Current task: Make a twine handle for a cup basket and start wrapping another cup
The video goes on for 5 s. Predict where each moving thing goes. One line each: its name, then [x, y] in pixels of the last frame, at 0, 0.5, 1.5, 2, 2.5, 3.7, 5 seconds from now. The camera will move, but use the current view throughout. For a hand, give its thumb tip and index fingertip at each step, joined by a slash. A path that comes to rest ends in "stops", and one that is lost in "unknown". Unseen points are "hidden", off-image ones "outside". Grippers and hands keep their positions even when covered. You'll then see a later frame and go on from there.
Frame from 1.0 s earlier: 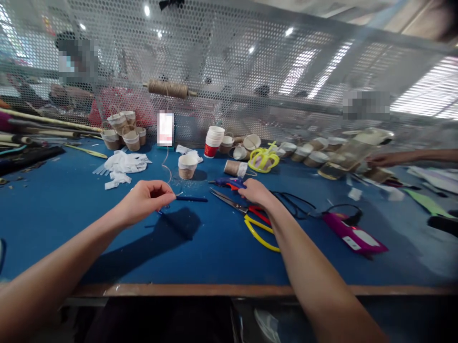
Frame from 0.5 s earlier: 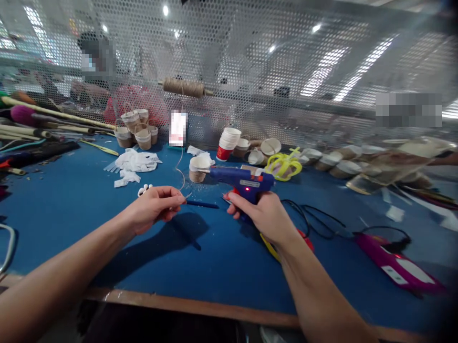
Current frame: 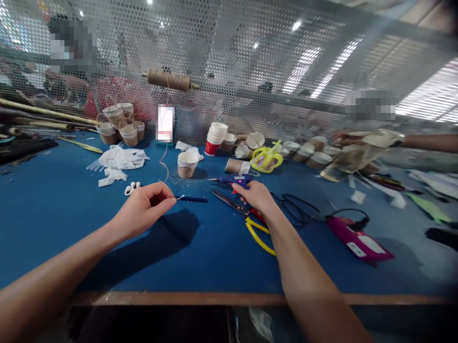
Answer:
blue hot glue gun: [235, 181] [237, 190] stops
twine-wrapped wire handle: [174, 200] [176, 198] [178, 224] [179, 229] [179, 232] [176, 236] [171, 240]
left hand: [175, 200]/[171, 207] [178, 197]/[173, 203] [177, 194]/[171, 199] [178, 196]/[175, 198] [177, 197]/[175, 201] [176, 199]/[174, 200] [179, 204]/[176, 207]
right hand: [233, 185]/[240, 194] [177, 210]/[178, 207] [171, 208]/[179, 212] [172, 210]/[178, 214] [172, 213]/[177, 219] [173, 215]/[177, 223] [169, 215]/[171, 224]

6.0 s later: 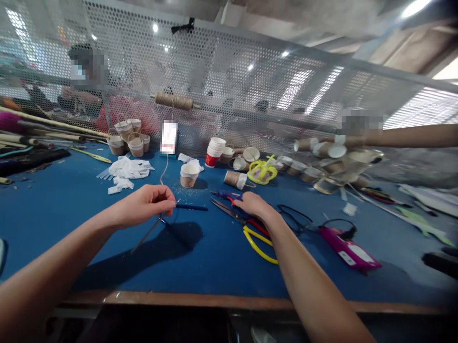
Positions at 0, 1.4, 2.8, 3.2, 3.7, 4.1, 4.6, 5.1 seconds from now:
blue hot glue gun: [233, 197] [221, 210] [224, 212] [223, 211] [227, 211] [226, 207] [225, 207] [224, 213]
right hand: [234, 199]/[237, 199] [208, 220]/[208, 218] [211, 221]/[212, 212] [210, 220]/[211, 213] [212, 220]/[213, 214] [212, 216]/[211, 215] [212, 218]/[212, 221] [210, 222]/[211, 216]

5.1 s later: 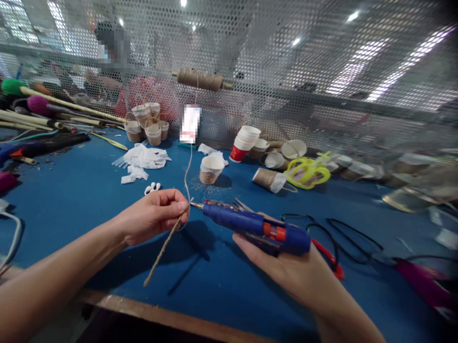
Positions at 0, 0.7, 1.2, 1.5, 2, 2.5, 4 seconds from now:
blue hot glue gun: [258, 228] [257, 211] [263, 189] [269, 186] [261, 196] [269, 203] [269, 203]
twine-wrapped wire handle: [167, 241] [168, 239] [169, 236] [169, 235] [170, 232] [192, 229] [204, 244]
left hand: [192, 203]/[180, 211] [194, 202]/[182, 210] [195, 202]/[182, 209] [192, 203]/[181, 208] [193, 197]/[182, 205] [199, 197]/[194, 204] [195, 201]/[190, 206]
right hand: [236, 235]/[236, 227] [235, 222]/[232, 228] [251, 199]/[255, 205] [257, 189]/[262, 201] [260, 192]/[264, 200] [182, 216]/[199, 215] [199, 220]/[199, 228]

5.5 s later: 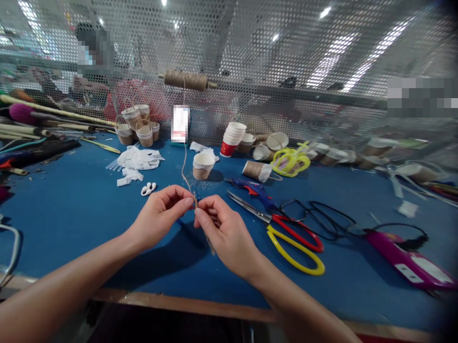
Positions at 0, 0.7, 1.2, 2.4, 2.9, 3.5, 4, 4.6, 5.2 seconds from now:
twine-wrapped wire handle: [203, 223] [205, 230] [206, 236] [205, 234] [209, 239] [205, 225] [207, 234] [205, 234] [210, 235]
right hand: [195, 209]/[198, 215] [195, 209]/[197, 221] [197, 208]/[195, 219] [197, 210]/[199, 223] [196, 210]/[199, 224] [195, 210]/[199, 220] [197, 209]/[198, 220] [193, 210]/[200, 216] [195, 209]/[197, 222]

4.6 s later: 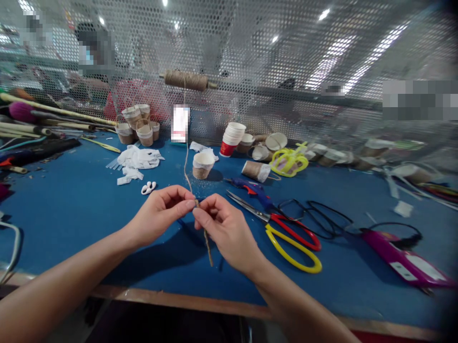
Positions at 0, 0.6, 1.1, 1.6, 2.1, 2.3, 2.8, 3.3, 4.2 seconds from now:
twine-wrapped wire handle: [205, 232] [210, 232] [206, 230] [205, 221] [207, 236] [208, 241] [210, 239] [204, 221] [204, 232]
right hand: [193, 208]/[200, 214] [196, 208]/[197, 220] [193, 208]/[197, 213] [197, 207]/[199, 210] [197, 208]/[198, 216] [198, 209]/[198, 219] [195, 208]/[200, 219] [195, 209]/[197, 213] [197, 208]/[197, 224]

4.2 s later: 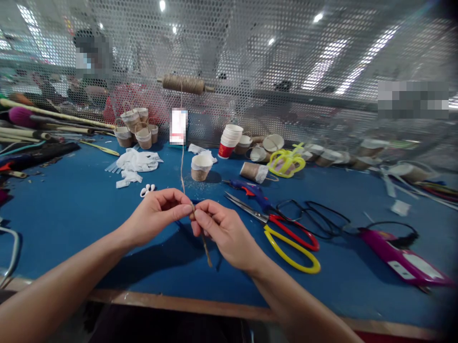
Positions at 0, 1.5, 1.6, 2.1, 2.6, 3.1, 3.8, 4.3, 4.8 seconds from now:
twine-wrapped wire handle: [202, 234] [203, 235] [201, 224] [203, 238] [200, 243] [204, 237] [199, 238] [202, 240] [204, 244]
right hand: [195, 210]/[195, 226] [189, 214]/[196, 216] [191, 212]/[197, 216] [193, 212]/[195, 218] [189, 214]/[193, 217] [192, 213]/[196, 221] [191, 214]/[191, 226] [191, 212]/[194, 219] [191, 211]/[192, 223]

